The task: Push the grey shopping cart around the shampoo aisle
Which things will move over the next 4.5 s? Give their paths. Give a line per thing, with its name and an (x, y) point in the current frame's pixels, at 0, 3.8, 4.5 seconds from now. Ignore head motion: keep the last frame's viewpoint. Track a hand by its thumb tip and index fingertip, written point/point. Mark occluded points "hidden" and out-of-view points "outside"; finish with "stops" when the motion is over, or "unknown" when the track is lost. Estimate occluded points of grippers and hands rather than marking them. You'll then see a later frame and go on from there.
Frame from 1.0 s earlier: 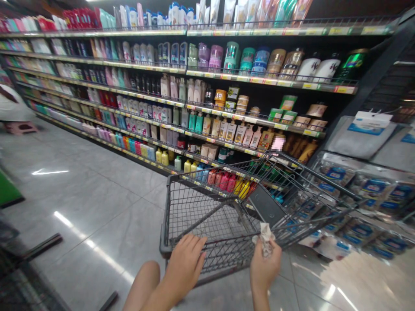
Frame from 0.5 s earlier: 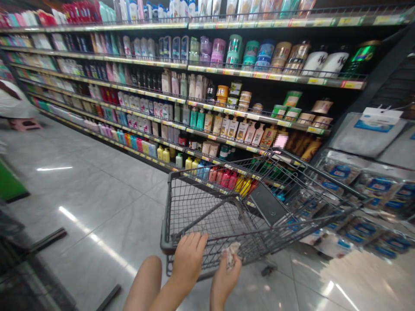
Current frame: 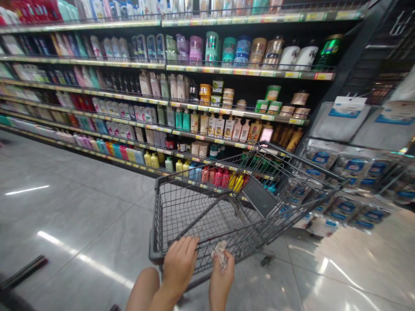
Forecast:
grey wire shopping cart: (226, 209) (219, 221) (218, 218)
crumpled white wipe: (220, 253) (228, 259) hidden
left hand: (191, 246)/(198, 241) (194, 253)/(194, 239) (205, 252)/(207, 239)
right hand: (218, 254)/(221, 252) (229, 255)/(233, 255) unknown

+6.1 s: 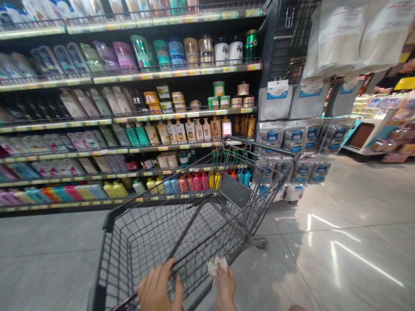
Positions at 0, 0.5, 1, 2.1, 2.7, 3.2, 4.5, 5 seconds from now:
grey wire shopping cart: (191, 232) (190, 231) (189, 232) (189, 222) (190, 221) (191, 223) stops
crumpled white wipe: (217, 269) (221, 258) (226, 252) (228, 261) (225, 261) hidden (235, 249) (234, 250)
left hand: (174, 275)/(174, 262) (174, 273)/(172, 262) (176, 274)/(175, 263) (215, 234)/(217, 230) (229, 222)/(228, 228) (232, 220)/(227, 232) stops
right hand: (218, 265)/(220, 265) (224, 247)/(224, 254) (230, 246)/(230, 248) (227, 260)/(231, 258) (222, 256)/(225, 256) unknown

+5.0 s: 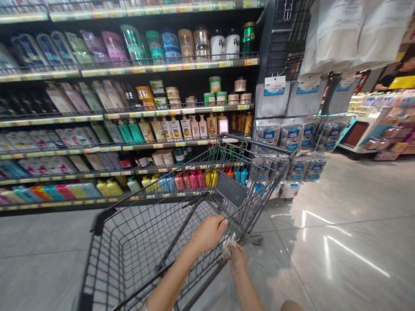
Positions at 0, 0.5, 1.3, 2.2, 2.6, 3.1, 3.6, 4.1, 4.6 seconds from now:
crumpled white wipe: (229, 248) (237, 238) (237, 240) (239, 236) (240, 234) (237, 236) (233, 247) (237, 242) (244, 231)
left hand: (226, 220)/(222, 233) (226, 220)/(223, 232) (227, 224)/(224, 236) (223, 228)/(219, 239) (220, 228)/(215, 240) (217, 233)/(213, 242) stops
right hand: (228, 240)/(231, 243) (238, 231)/(239, 231) (236, 237)/(237, 236) unknown

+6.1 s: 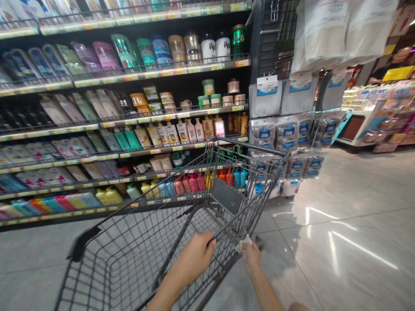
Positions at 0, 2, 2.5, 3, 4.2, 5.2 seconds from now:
grey wire shopping cart: (174, 232) (182, 218) (180, 219) (182, 219) (179, 226) (177, 230)
crumpled white wipe: (244, 245) (247, 237) (257, 221) (266, 213) (247, 242) (264, 210)
left hand: (214, 240)/(212, 252) (241, 211)/(240, 213) (241, 212)/(239, 215) (240, 216)/(239, 219) stops
right hand: (243, 238)/(245, 239) (246, 233)/(245, 233) (257, 217)/(257, 215) (261, 212)/(263, 209) (248, 238)/(248, 237) (261, 209)/(264, 205)

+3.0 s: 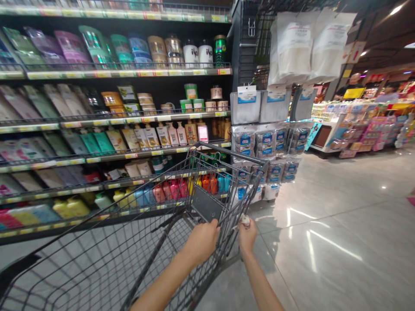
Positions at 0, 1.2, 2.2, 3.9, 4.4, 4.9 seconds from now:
grey wire shopping cart: (149, 238) (145, 245) (142, 251) (148, 249) (146, 251) (142, 249)
crumpled white wipe: (244, 222) (225, 255) (241, 220) (216, 272) (225, 249) (234, 224)
right hand: (240, 221)/(242, 218) (227, 250)/(227, 249) (238, 219)/(242, 214) (214, 265)/(217, 271) unknown

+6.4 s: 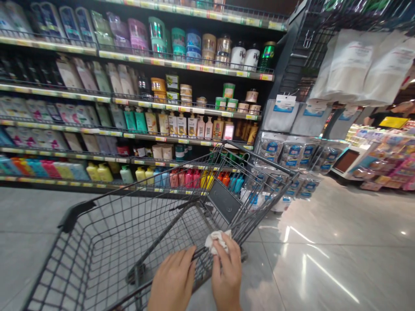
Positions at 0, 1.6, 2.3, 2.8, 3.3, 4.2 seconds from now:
grey wire shopping cart: (172, 232) (175, 234) (179, 232) (189, 218) stops
crumpled white wipe: (217, 241) hidden (208, 256) (213, 239) (203, 255) (202, 250)
left hand: (191, 261)/(197, 250) (169, 278)/(171, 268) (181, 257)/(179, 255) (194, 228)/(192, 231) stops

